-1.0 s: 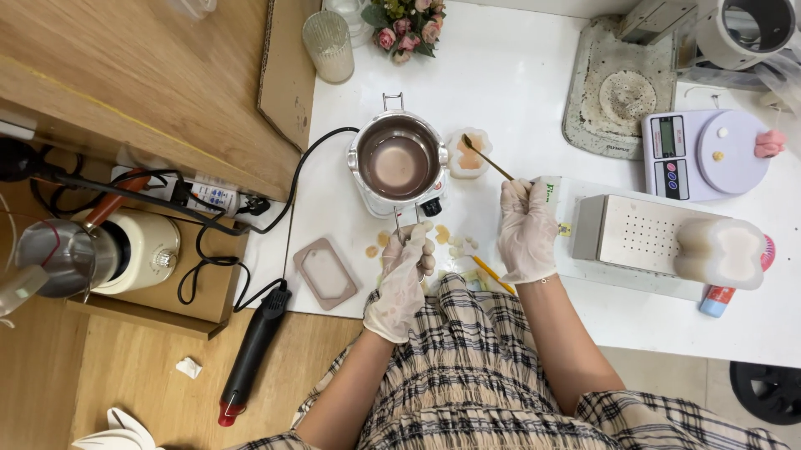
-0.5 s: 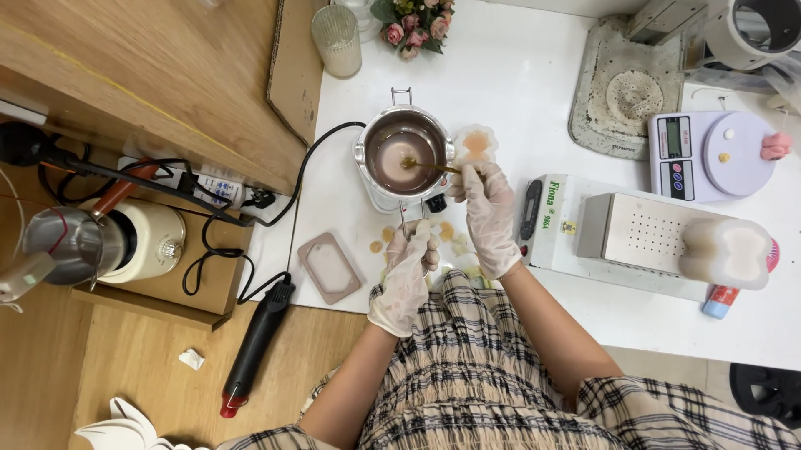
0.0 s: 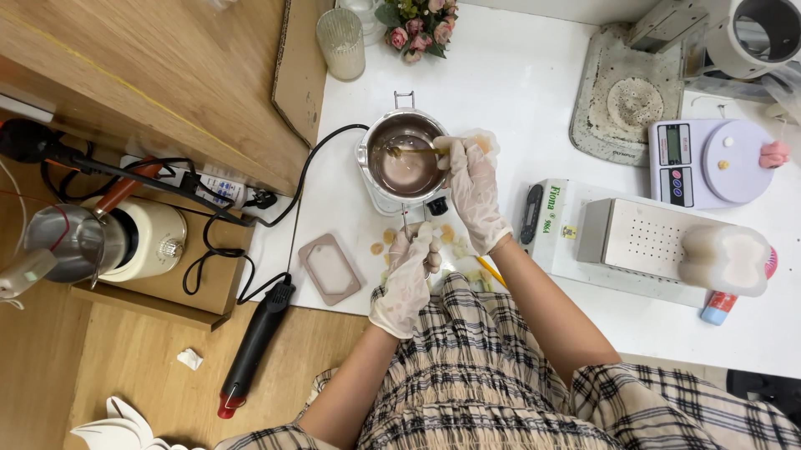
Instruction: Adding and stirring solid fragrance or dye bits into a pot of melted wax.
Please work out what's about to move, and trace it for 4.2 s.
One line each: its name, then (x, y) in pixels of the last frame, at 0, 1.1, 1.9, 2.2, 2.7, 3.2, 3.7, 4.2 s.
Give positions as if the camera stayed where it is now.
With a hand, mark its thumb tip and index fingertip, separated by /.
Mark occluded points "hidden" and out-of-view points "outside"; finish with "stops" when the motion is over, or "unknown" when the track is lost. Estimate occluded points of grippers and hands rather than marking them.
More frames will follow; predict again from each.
long gold spoon: (419, 151) (426, 158) (521, 146) (508, 143) (498, 139) (507, 114) (429, 142) (426, 144)
right hand: (453, 146)/(436, 142) (473, 133)/(457, 140) (584, 130)/(556, 134) (567, 128)/(542, 134) (546, 111)/(523, 125) (580, 101)/(542, 106) (465, 122)/(451, 130) (477, 123)/(459, 134)

